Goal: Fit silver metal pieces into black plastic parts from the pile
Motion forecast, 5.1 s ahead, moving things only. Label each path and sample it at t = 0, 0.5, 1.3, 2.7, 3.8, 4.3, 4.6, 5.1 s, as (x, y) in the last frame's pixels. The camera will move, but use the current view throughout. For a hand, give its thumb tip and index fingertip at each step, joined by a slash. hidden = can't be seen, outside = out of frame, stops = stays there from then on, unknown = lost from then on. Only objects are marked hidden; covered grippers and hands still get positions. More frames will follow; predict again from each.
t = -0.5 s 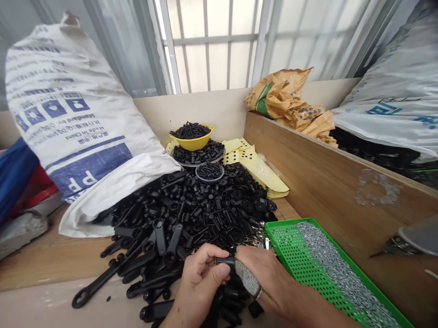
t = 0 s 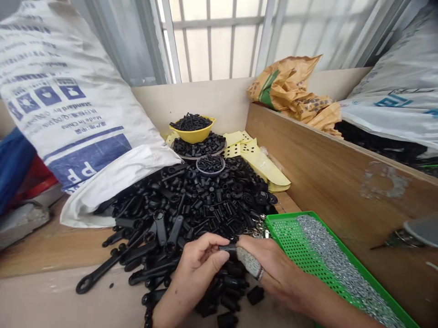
black plastic cylindrical part: hidden hidden hidden (231, 244) hidden hidden (233, 250) (241, 260)
left hand: (225, 252)/(229, 250) (192, 242)/(199, 237) (187, 233)/(193, 227) (229, 249)/(243, 242) unknown
right hand: (240, 256)/(250, 270) (247, 260)/(236, 265) (270, 248)/(255, 246) (251, 246)/(247, 252) unknown

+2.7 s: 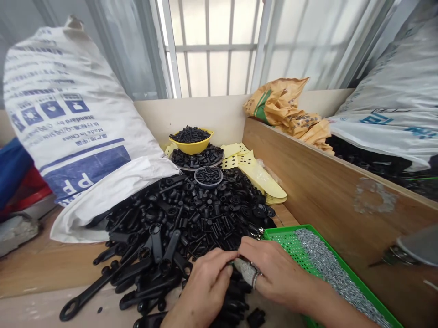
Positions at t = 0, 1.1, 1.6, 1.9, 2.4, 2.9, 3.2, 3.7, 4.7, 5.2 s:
black plastic cylindrical part: (231, 261) hidden hidden (233, 268) (242, 280) (223, 300) hidden hidden hidden hidden

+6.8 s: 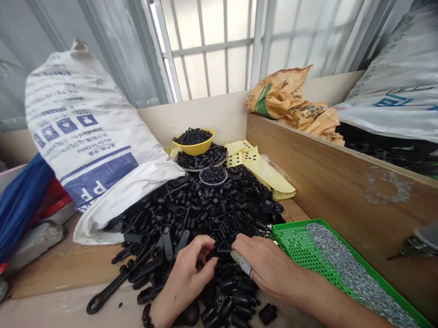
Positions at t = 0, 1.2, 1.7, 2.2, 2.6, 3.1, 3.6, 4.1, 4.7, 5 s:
black plastic cylindrical part: (223, 250) hidden hidden outside outside (247, 317) (250, 307) (251, 310) (256, 317) (247, 309)

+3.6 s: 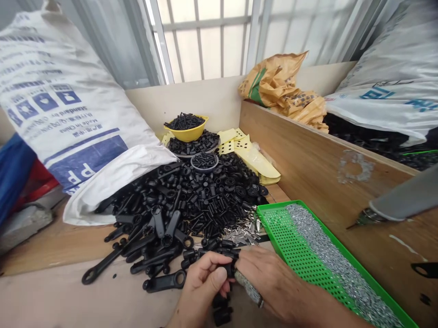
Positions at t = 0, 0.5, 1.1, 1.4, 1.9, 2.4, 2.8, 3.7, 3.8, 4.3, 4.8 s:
black plastic cylindrical part: (229, 270) (229, 270) (233, 276) (226, 271) (205, 255) hidden hidden hidden hidden hidden hidden
left hand: (227, 269)/(231, 266) (227, 273)/(236, 269) (229, 282)/(241, 275) (227, 280)/(230, 267) (201, 260)/(205, 256) (195, 244)/(201, 247) (210, 226)/(218, 229) (201, 222)/(208, 219) (202, 221)/(209, 216) (207, 217)/(208, 219) (202, 220)/(205, 215)
right hand: (251, 282)/(240, 286) (242, 275)/(245, 292) (242, 281)/(246, 294) (238, 282)/(236, 293) (223, 256)/(219, 266) (229, 227)/(223, 235) (227, 223)/(219, 227) (224, 222)/(218, 222) (224, 221)/(217, 222) (230, 220)/(215, 215) (236, 222)/(223, 222)

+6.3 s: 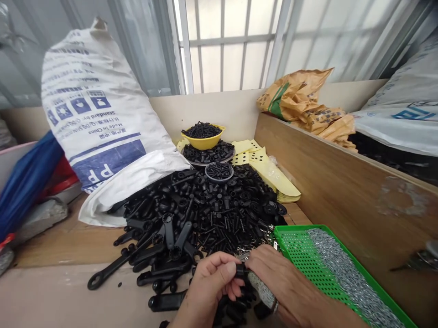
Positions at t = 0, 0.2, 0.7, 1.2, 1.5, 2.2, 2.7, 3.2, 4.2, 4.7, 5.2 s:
black plastic cylindrical part: (240, 271) (241, 273) (240, 278) (241, 305) (220, 281) hidden hidden hidden hidden hidden hidden
black plastic cylindrical part: hidden hidden hidden hidden hidden hidden hidden hidden (206, 248) (226, 261) (227, 273)
left hand: (239, 262)/(241, 266) (240, 265)/(241, 267) (236, 282)/(244, 279) (237, 314)/(244, 308) (213, 287)/(217, 287) (199, 257)/(204, 264) (204, 243)/(206, 250) (188, 245)/(193, 249) (204, 252)/(210, 246) (224, 260)/(227, 259) (225, 277)/(230, 268)
right hand: (264, 282)/(248, 286) (262, 283)/(249, 291) (252, 298)/(246, 309) (246, 324)/(251, 326) (244, 277)/(226, 277) (211, 237)/(210, 239) (212, 235)/(211, 237) (212, 234)/(210, 237) (230, 254)/(219, 260) (241, 264)/(238, 275) (234, 279)/(236, 289)

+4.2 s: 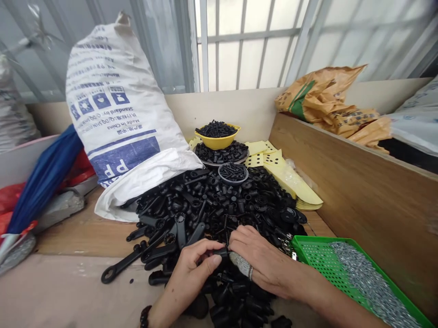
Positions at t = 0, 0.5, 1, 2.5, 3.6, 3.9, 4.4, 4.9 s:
black plastic cylindrical part: (222, 251) (244, 268) (247, 282) (249, 289) (251, 297) (245, 296) (252, 313) (253, 315)
left hand: (221, 256)/(225, 250) (244, 267)/(246, 266) (245, 286)/(250, 277) (245, 297)/(253, 285) (253, 305)/(253, 291) (247, 300)/(247, 287) (249, 323)/(259, 309) (253, 323)/(261, 310)
right hand: (248, 260)/(235, 265) (261, 273)/(257, 284) (255, 289)/(256, 300) (260, 292)/(259, 306) (265, 308)/(268, 325) (260, 314)/(263, 322) (265, 325)/outside (273, 320)/outside

